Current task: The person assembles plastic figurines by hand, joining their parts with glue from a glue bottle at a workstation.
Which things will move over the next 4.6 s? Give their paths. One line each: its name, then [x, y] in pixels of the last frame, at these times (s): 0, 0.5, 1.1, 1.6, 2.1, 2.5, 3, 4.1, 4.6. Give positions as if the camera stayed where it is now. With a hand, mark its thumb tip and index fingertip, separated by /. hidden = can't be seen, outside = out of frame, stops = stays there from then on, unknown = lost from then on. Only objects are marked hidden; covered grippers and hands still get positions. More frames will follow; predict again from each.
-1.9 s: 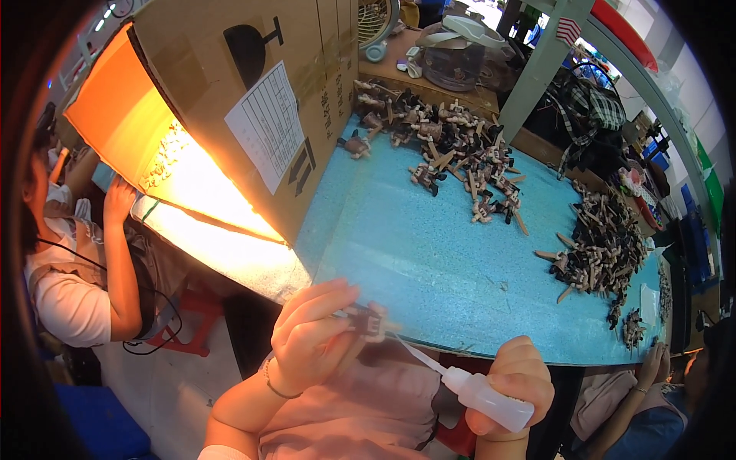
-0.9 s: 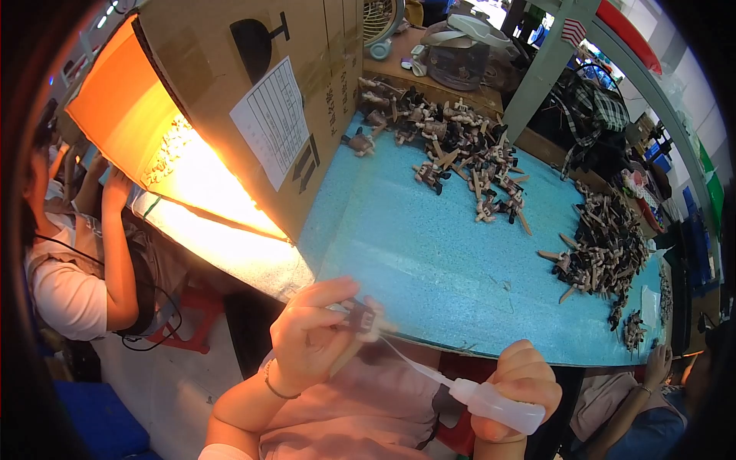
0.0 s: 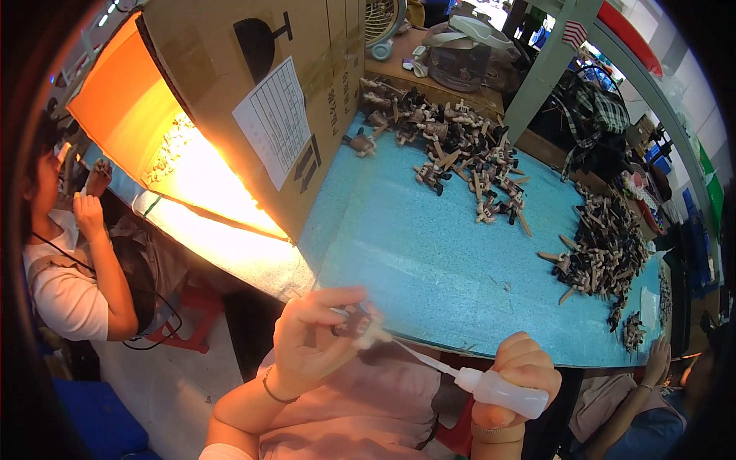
translucent glue bottle: [505, 392] [508, 392] [503, 397] [499, 244] [495, 227] stops
plastic figurine with sword: [360, 325] [363, 332] [366, 334] [319, 319] [244, 317] [188, 326] [203, 313] [339, 313] [358, 326]
small beige plastic part: hidden hidden hidden hidden hidden hidden hidden [369, 287] [368, 304]
left hand: [361, 335]/[336, 318] [357, 339]/[344, 323] [348, 336]/[338, 325] [336, 335]/[307, 319] [252, 324]/[231, 315] [193, 336]/[180, 322] [215, 323]/[195, 309] [332, 335]/[339, 298] [344, 349]/[355, 310]
right hand: [477, 442]/[508, 376] [493, 440]/[517, 372] [468, 441]/[505, 380] [498, 248]/[506, 235] [467, 252]/[485, 228] [250, 186]/[255, 179] [230, 229]/[225, 220] [374, 291]/[371, 271] [381, 317]/[375, 301]

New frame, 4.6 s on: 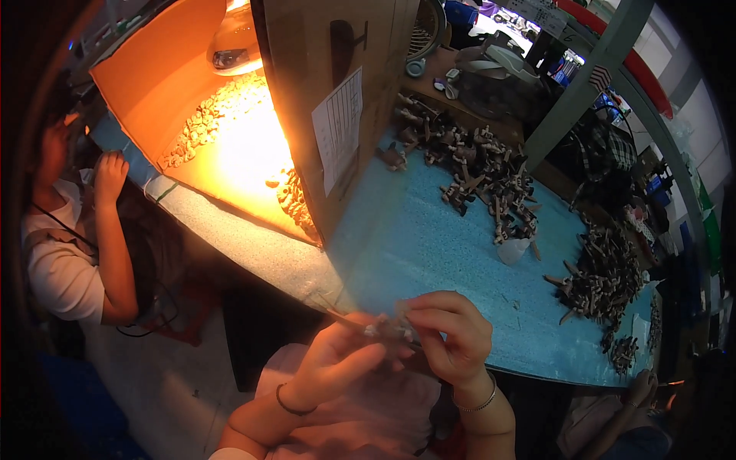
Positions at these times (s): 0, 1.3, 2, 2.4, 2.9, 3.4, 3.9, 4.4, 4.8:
plastic figurine with sword: [391, 333] [387, 347] [375, 328] [372, 312] [427, 329] [424, 340] [430, 337] [424, 345] [429, 358]
small beige plastic part: [404, 313] [394, 333] [380, 312] [374, 298] [418, 307] [422, 318] [427, 317] [425, 329] [424, 339]
left hand: [375, 355]/[389, 319] [374, 369]/[382, 349] [374, 340]/[361, 319] [374, 328]/[364, 304] [389, 320]/[404, 300] [397, 332]/[409, 309] [431, 381]/[414, 309] [408, 378]/[401, 312] [403, 376]/[430, 318]
right hand: [412, 326]/[413, 311] [410, 343]/[408, 335] [396, 334]/[397, 318] [381, 340]/[383, 304] [419, 364]/[426, 295] [401, 380]/[427, 307] [409, 377]/[426, 301] [420, 376]/[433, 315] [415, 385]/[442, 339]

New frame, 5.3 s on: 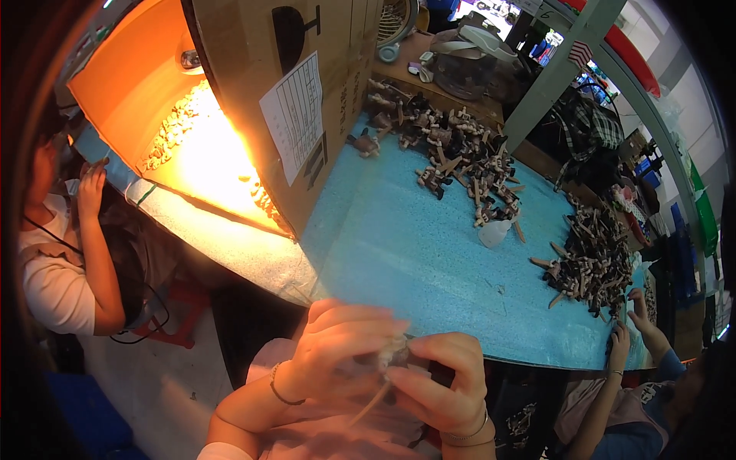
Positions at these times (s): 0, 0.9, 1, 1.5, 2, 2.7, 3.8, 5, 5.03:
translucent glue bottle: [493, 232] [493, 232] [493, 232] [493, 232] [493, 232] [493, 232] [482, 291] [501, 392] [500, 392]
plastic figurine with sword: [396, 362] [387, 380] [387, 382] [384, 389] [390, 367] [520, 295] [542, 279] stops
plastic figurine with sword: [365, 144] [365, 144] [365, 144] [365, 144] [365, 144] [365, 144] [367, 256] [373, 318] [373, 318]
left hand: [392, 365]/[386, 335] [386, 391]/[385, 357] [384, 394]/[383, 359] [384, 395]/[381, 369] [369, 375]/[386, 330] [401, 220]/[407, 191] [372, 270]/[362, 247] [347, 316]/[349, 321] [347, 315]/[348, 321]
right hand: [392, 385]/[391, 371] [394, 392]/[399, 356] [392, 395]/[399, 357] [386, 399]/[402, 363] [385, 388]/[385, 344] [508, 313]/[533, 295] [466, 298]/[478, 286] [456, 448]/[496, 382] [455, 448]/[496, 383]

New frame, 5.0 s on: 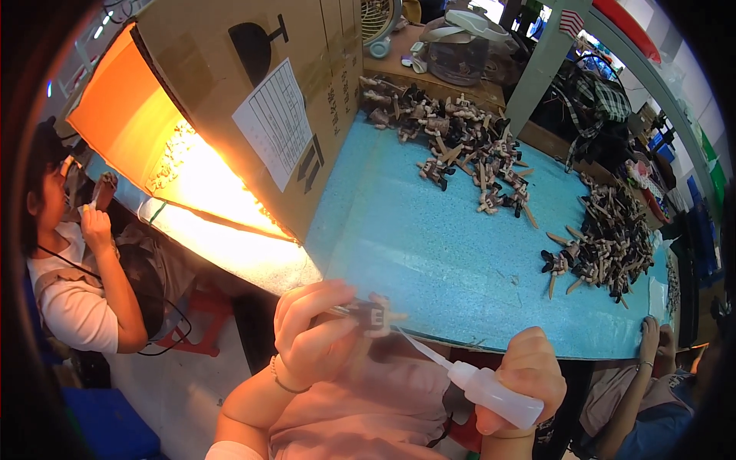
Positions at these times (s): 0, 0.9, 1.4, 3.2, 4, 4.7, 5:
translucent glue bottle: [499, 394] [502, 407] [504, 405] [503, 392] [452, 204] hidden hidden
plastic figurine with sword: [369, 316] [365, 318] [358, 316] [353, 322] [277, 329] [176, 327] [177, 327]
left hand: [349, 315]/[345, 321] [345, 318]/[337, 319] [363, 327]/[335, 314] [363, 330]/[335, 314] [320, 329]/[293, 315] [220, 328]/[198, 324] [225, 328]/[202, 321]
right hand: [452, 453]/[499, 382] [457, 456]/[509, 388] [468, 453]/[515, 384] [463, 443]/[509, 374] [439, 211]/[454, 195] [250, 188]/[250, 184] [229, 224]/[221, 220]

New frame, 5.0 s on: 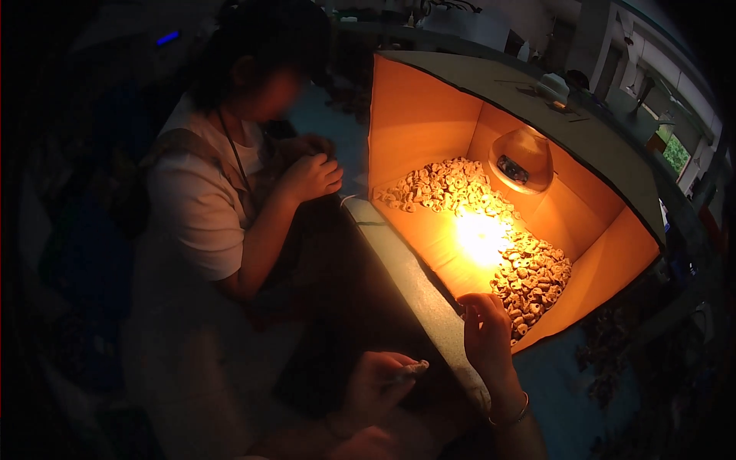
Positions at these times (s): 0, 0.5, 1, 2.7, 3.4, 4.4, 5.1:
plastic figurine with sword: [408, 370] [466, 396] [508, 426] [524, 433] [520, 420] [541, 446] [541, 444]
small beige plastic part: [462, 308] [518, 406] [544, 415] [537, 424] [524, 411] hidden hidden
left hand: [412, 382]/[400, 365] [458, 405]/[455, 389] [499, 439]/[506, 418] [513, 440]/[510, 428] [512, 431]/[512, 415] outside/[545, 425] outside/[541, 419]
right hand: [470, 309]/[466, 301] [524, 399]/[521, 393] [549, 417]/[552, 403] [530, 441]/[544, 433] [505, 433]/[540, 413] outside/[541, 423] outside/[541, 423]

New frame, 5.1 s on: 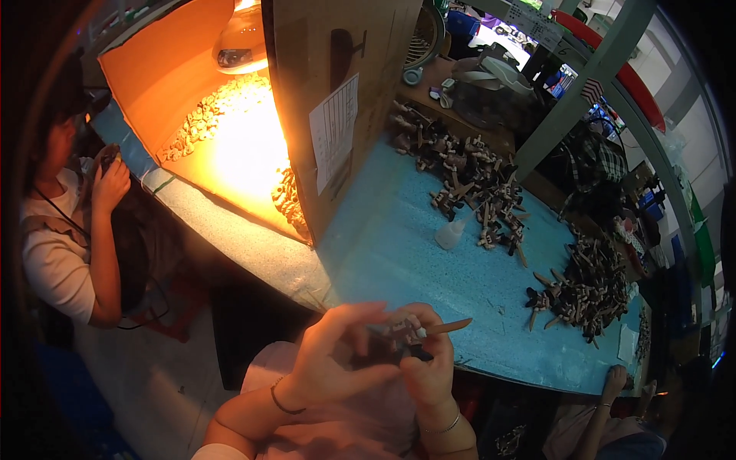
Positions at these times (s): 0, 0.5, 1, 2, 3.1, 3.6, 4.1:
translucent glue bottle: [450, 233] [450, 233] [450, 233] [450, 233] [450, 233] [455, 236] [479, 302]
plastic figurine with sword: [407, 337] [393, 361] [390, 374] [402, 353] [563, 315] hidden hidden
plastic figurine with sword: [514, 237] [514, 237] [514, 237] [514, 237] [492, 303] [411, 303] [376, 292]
left hand: [393, 375]/[380, 305] [391, 379]/[391, 332] [404, 391]/[385, 345] [395, 356]/[414, 328] [484, 306]/[491, 299] [406, 314]/[409, 301] [369, 299]/[364, 281]
right hand: [403, 367]/[401, 306] [388, 391]/[413, 333] [392, 400]/[411, 353] [408, 376]/[418, 340] [560, 321]/[570, 306] [445, 246]/[467, 221] [463, 315]/[484, 296]

